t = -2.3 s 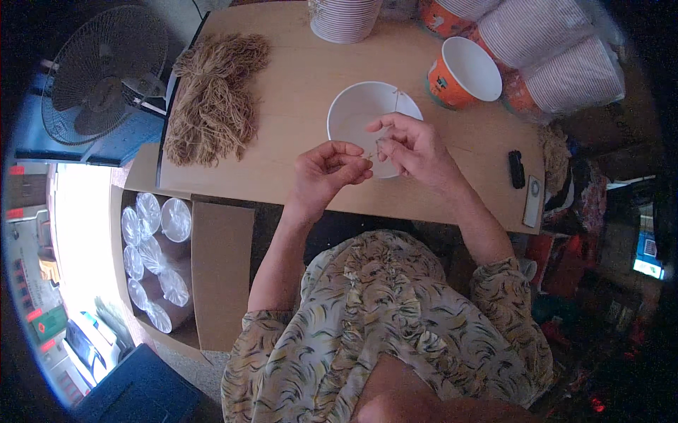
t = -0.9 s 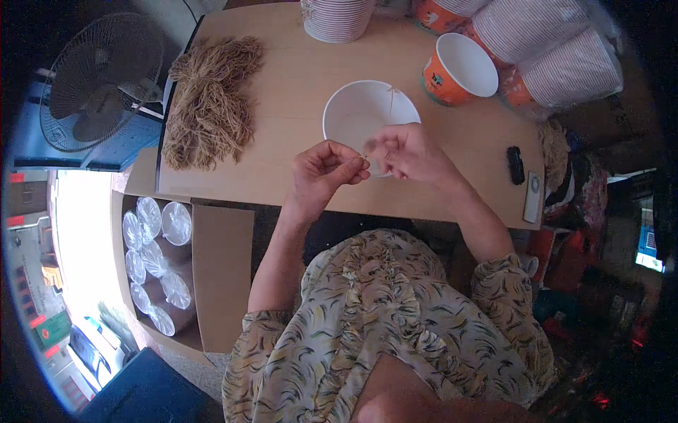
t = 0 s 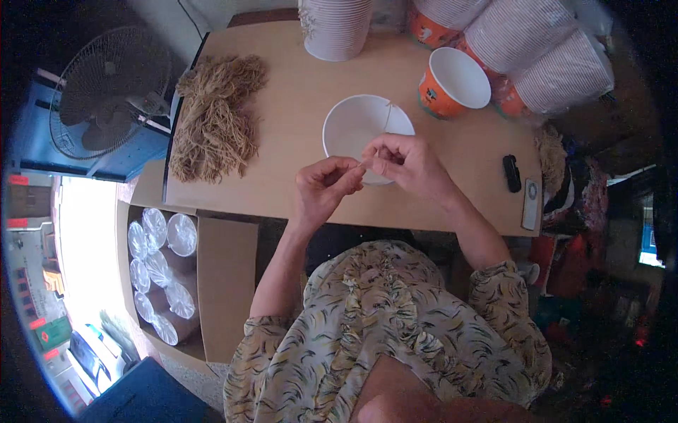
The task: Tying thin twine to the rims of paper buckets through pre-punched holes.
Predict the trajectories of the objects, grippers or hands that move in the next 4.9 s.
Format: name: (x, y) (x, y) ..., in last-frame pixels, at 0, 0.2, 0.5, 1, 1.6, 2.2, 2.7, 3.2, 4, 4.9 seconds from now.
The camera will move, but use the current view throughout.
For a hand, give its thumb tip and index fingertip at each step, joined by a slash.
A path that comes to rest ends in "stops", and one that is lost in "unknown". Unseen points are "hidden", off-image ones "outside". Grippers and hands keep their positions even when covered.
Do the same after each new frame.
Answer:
orange printed paper bucket: (366, 132) (366, 132) (368, 143) (379, 106) outside outside hidden hidden hidden hidden
thin piece of tan twine: (371, 157) (385, 148) (412, 144) hidden hidden outside hidden hidden hidden hidden
left hand: (357, 171)/(359, 167) (358, 179)/(360, 173) (355, 189)/(359, 180) (307, 143)/(315, 140) (273, 33)/(285, 23) outside outside (228, 223)/(228, 214) (334, 267)/(330, 256) (313, 263)/(311, 260)
right hand: (371, 162)/(372, 163) (382, 166)/(383, 167) (426, 140)/(419, 145) (410, 153)/(429, 67) (470, 65)/outside unknown

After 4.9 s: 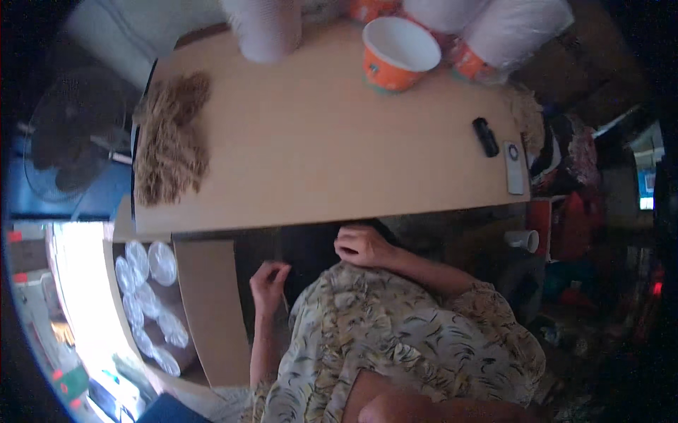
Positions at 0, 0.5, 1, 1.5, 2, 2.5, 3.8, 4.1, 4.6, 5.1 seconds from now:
orange printed paper bucket: (399, 53) (399, 53) (360, 106) (353, 162) (349, 127) (329, 154) (324, 171) (317, 194) (315, 232) (316, 237)
left hand: (286, 271)/(283, 268) (280, 228)/(279, 225) (296, 194)/(297, 186) (276, 166)/(279, 155) (283, 176)/(270, 149) (295, 187)/(297, 166) (286, 184)/(296, 174) (296, 181)/(304, 170) (298, 185)/(317, 185) (298, 181)/(324, 190)
right hand: (342, 251)/(346, 247) (422, 116)/(427, 95) (406, 87)/(404, 90) (406, 116)/(405, 123) (382, 149)/(394, 136) (361, 209)/(362, 167) (354, 221)/(347, 130) (354, 247)/(357, 168) (401, 283)/(389, 193) (400, 281)/(400, 189)

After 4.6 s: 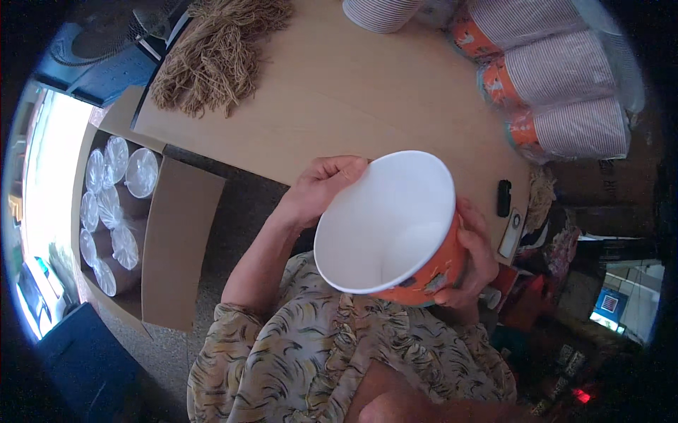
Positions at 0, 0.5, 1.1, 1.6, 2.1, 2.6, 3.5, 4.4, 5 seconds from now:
orange printed paper bucket: (392, 227) (388, 233) (382, 236) (380, 240) (377, 219) (381, 124) (374, 120) (380, 119) (380, 119)
thin piece of tan twine: hidden hidden hidden hidden hidden hidden hidden (324, 172) (350, 194)
left hand: (362, 166)/(374, 173) (359, 160)/(377, 181) (369, 193)/(376, 183) (368, 190)/(374, 186) (342, 178)/(349, 165) (355, 60)/(358, 59) (241, 102)/(239, 102) (362, 217)/(364, 209) (383, 234)/(385, 224)

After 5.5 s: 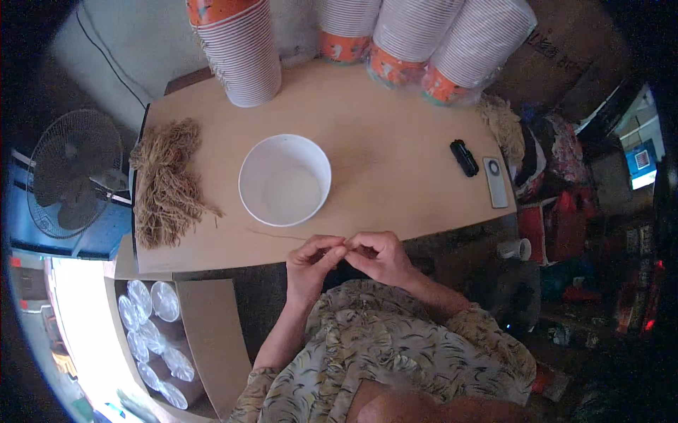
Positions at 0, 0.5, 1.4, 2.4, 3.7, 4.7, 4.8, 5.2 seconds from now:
thin piece of tan twine: (307, 239) (314, 238) (389, 203) (325, 212) (314, 215) (312, 206) (311, 205) (305, 213)
left hand: (341, 250)/(342, 242) (342, 251)/(346, 243) (278, 210)/(275, 202) (299, 244)/(301, 222) (290, 249)/(294, 226) (283, 232)/(287, 220) (287, 227)/(286, 215) (301, 225)/(293, 218)
right hand: (347, 255)/(350, 256) (353, 245)/(352, 245) (400, 217)/(398, 205) (326, 212)/(331, 215) (317, 211)/(323, 216) (315, 205)/(318, 208) (315, 202)/(318, 205) (311, 212)/(313, 214)

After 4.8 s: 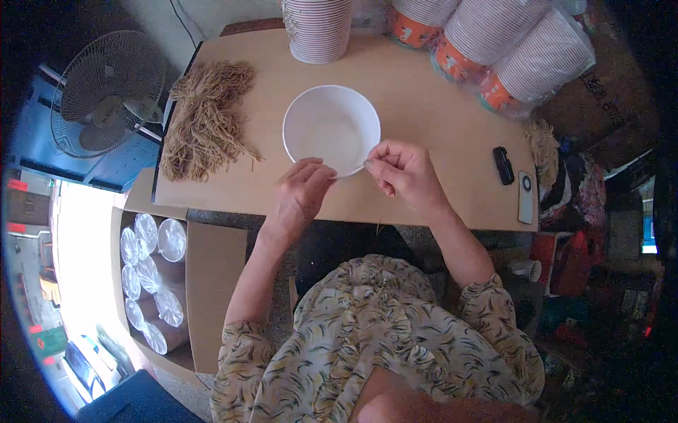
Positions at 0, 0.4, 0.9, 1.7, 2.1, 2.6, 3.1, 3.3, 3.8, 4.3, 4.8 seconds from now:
orange printed paper bucket: (332, 130) (332, 130) (332, 130) (338, 154) (337, 153) (341, 148) (338, 137) (338, 136) (335, 134) (329, 131) (319, 133)
thin piece of tan twine: (364, 166) (358, 172) (362, 168) (355, 192) (354, 193) (352, 192) (354, 177) (355, 174) (355, 174) (355, 173) (353, 169)
left hand: (331, 184)/(334, 171) (350, 183)/(345, 174) (335, 179)/(334, 156) (335, 212)/(341, 195) (337, 211)/(342, 195) (338, 207)/(344, 193) (340, 187)/(355, 178) (345, 182)/(355, 173) (346, 179)/(357, 169) (345, 174)/(354, 164) (341, 172)/(345, 160)
right hand: (369, 164)/(370, 167) (364, 173)/(364, 175) (367, 163)/(365, 168) (357, 187)/(358, 192) (357, 187)/(358, 191) (356, 189)/(357, 196) (363, 173)/(363, 179) (362, 169)/(364, 176) (376, 158)/(379, 152) (352, 179)/(361, 173) (355, 172)/(360, 165)

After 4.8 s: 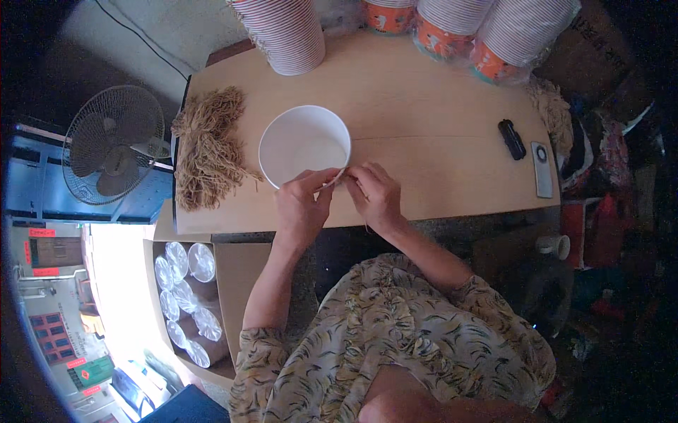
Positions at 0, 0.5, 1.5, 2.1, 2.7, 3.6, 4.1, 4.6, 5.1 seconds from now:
orange printed paper bucket: (305, 148) (293, 148) (286, 153) stops
thin piece of tan twine: (345, 176) (345, 173) (377, 172) (370, 179) (366, 174) (361, 176) (354, 175) (354, 176) (351, 169)
left hand: (332, 182)/(335, 170) (322, 178)/(325, 168) (362, 177)/(365, 172) (355, 177)/(356, 176) (356, 182)/(357, 179) (351, 183)/(351, 175) (344, 180)/(342, 170) (342, 181)/(342, 175) (336, 174)/(340, 173)
right hand: (349, 178)/(351, 171) (356, 186)/(355, 182) (387, 176)/(391, 177) (387, 185)/(391, 183) (373, 165)/(371, 170) (364, 172)/(369, 175) (358, 171)/(362, 175) (357, 169)/(364, 175) (370, 158)/(369, 160)

